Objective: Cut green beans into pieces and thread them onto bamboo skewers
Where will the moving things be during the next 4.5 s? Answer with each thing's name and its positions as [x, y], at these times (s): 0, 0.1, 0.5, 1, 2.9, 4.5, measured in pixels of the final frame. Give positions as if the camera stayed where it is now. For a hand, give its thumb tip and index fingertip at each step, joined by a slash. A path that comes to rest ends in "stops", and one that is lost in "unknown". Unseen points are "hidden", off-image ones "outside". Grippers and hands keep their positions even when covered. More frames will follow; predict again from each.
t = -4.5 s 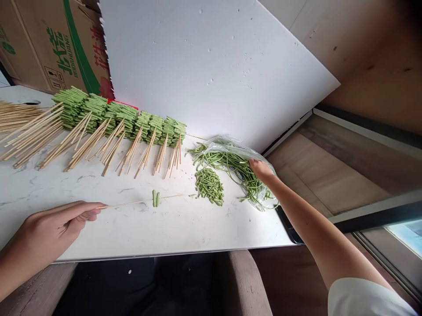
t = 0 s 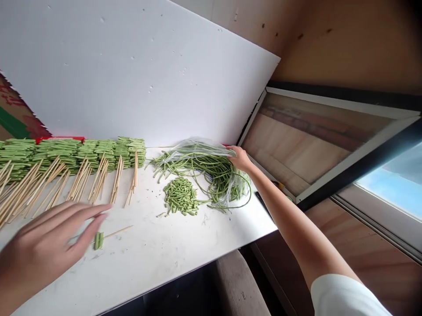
clear plastic bag of long beans: [208, 165] [209, 166] [215, 167] [215, 168] [212, 164] [211, 182]
long green bean: hidden hidden hidden hidden [197, 105] outside
right hand: [229, 157]/[226, 148] [228, 158]/[226, 148] [224, 156]/[225, 157] [222, 164]/[232, 151] [237, 153]/[239, 148] [126, 249]/[135, 227]

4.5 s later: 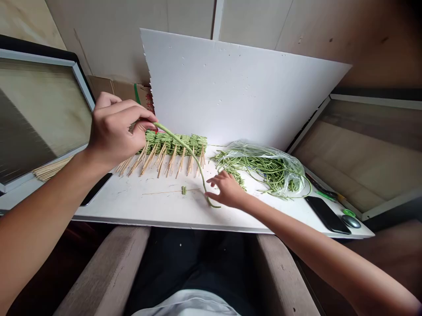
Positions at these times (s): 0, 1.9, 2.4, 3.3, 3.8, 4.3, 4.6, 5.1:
clear plastic bag of long beans: [265, 165] [257, 157] [253, 157] [258, 160] [265, 167] stops
long green bean: [190, 151] [188, 198] [187, 199] [185, 199] [185, 198] [188, 195] [163, 205] [166, 205]
left hand: [140, 122]/[154, 123] [143, 197]/[154, 195] unknown
right hand: [205, 195]/[208, 186] [232, 156]/[228, 149] [249, 174]/[249, 161] [251, 164]/[254, 156] [245, 210]/[251, 206] [258, 215]/[255, 213] [240, 224]/[237, 222] [218, 221]/[218, 215]

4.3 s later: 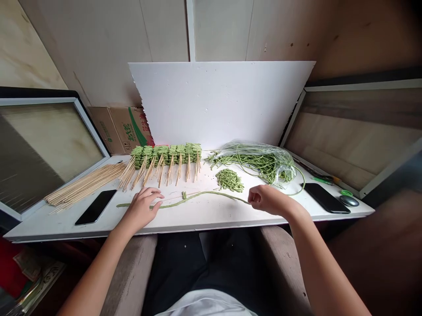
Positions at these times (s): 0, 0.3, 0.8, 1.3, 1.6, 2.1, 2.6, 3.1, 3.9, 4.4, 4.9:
long green bean: [188, 198] [163, 207] [166, 207] [164, 207] [168, 206] [166, 208] stops
left hand: [161, 201]/[164, 199] [204, 207]/[206, 199] [215, 215]/[216, 225] [207, 211]/[209, 209] [208, 212]/[208, 215] [206, 213]/[205, 214] [205, 210]/[205, 212] [204, 211]/[204, 212] [200, 208]/[203, 207] [201, 205]/[202, 203] [201, 204]/[202, 203]
right hand: [254, 206]/[251, 205] [232, 212]/[232, 213] [213, 213]/[214, 209] [210, 209]/[210, 209] [208, 213]/[209, 214] [206, 212]/[208, 217] [207, 207]/[212, 218] [206, 209]/[214, 218] [206, 207]/[212, 215] [207, 204]/[209, 212] [207, 202]/[211, 211]

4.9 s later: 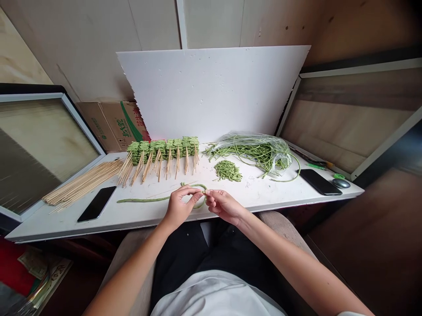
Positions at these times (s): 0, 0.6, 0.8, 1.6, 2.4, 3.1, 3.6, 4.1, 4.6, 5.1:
long green bean: [166, 198] [166, 198] [165, 198] [161, 198] [157, 196] stops
green bean tip: hidden [213, 183] [225, 174] hidden hidden hidden hidden hidden hidden hidden
left hand: [202, 194]/[202, 193] [200, 194]/[200, 195] [199, 192]/[199, 191] [199, 189]/[194, 172] [205, 193]/[209, 191] [207, 195]/[202, 211] [204, 197]/[205, 202] [201, 193]/[202, 179] [205, 194]/[204, 193] [208, 197]/[207, 202]
right hand: [207, 190]/[212, 200] [214, 184]/[214, 189] [224, 174]/[225, 176] [211, 183]/[208, 171] [207, 189]/[206, 185] [207, 190]/[205, 196] [215, 180]/[215, 183] [212, 183]/[211, 181] [206, 188]/[204, 188] [204, 193]/[205, 199]

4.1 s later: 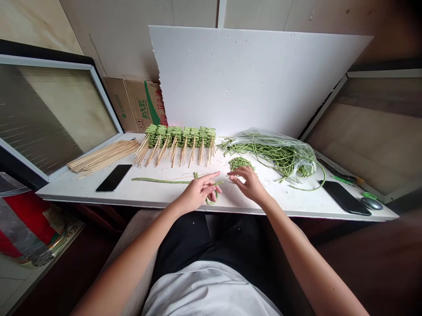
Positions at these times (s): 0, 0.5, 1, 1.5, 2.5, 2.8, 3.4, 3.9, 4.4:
left hand: [218, 186]/[220, 172] [224, 187]/[220, 187] [226, 191]/[223, 196] [224, 193]/[222, 200] [217, 183]/[220, 182] [222, 187]/[220, 176] [225, 190]/[224, 193] [225, 192]/[222, 202] [224, 196]/[223, 202]
right hand: [229, 178]/[227, 176] [225, 182]/[223, 181] [223, 187]/[222, 193] [223, 192]/[224, 195] [231, 184]/[233, 182] [234, 175]/[228, 172] [225, 188]/[223, 184] [228, 186]/[224, 193] [224, 194]/[224, 195]

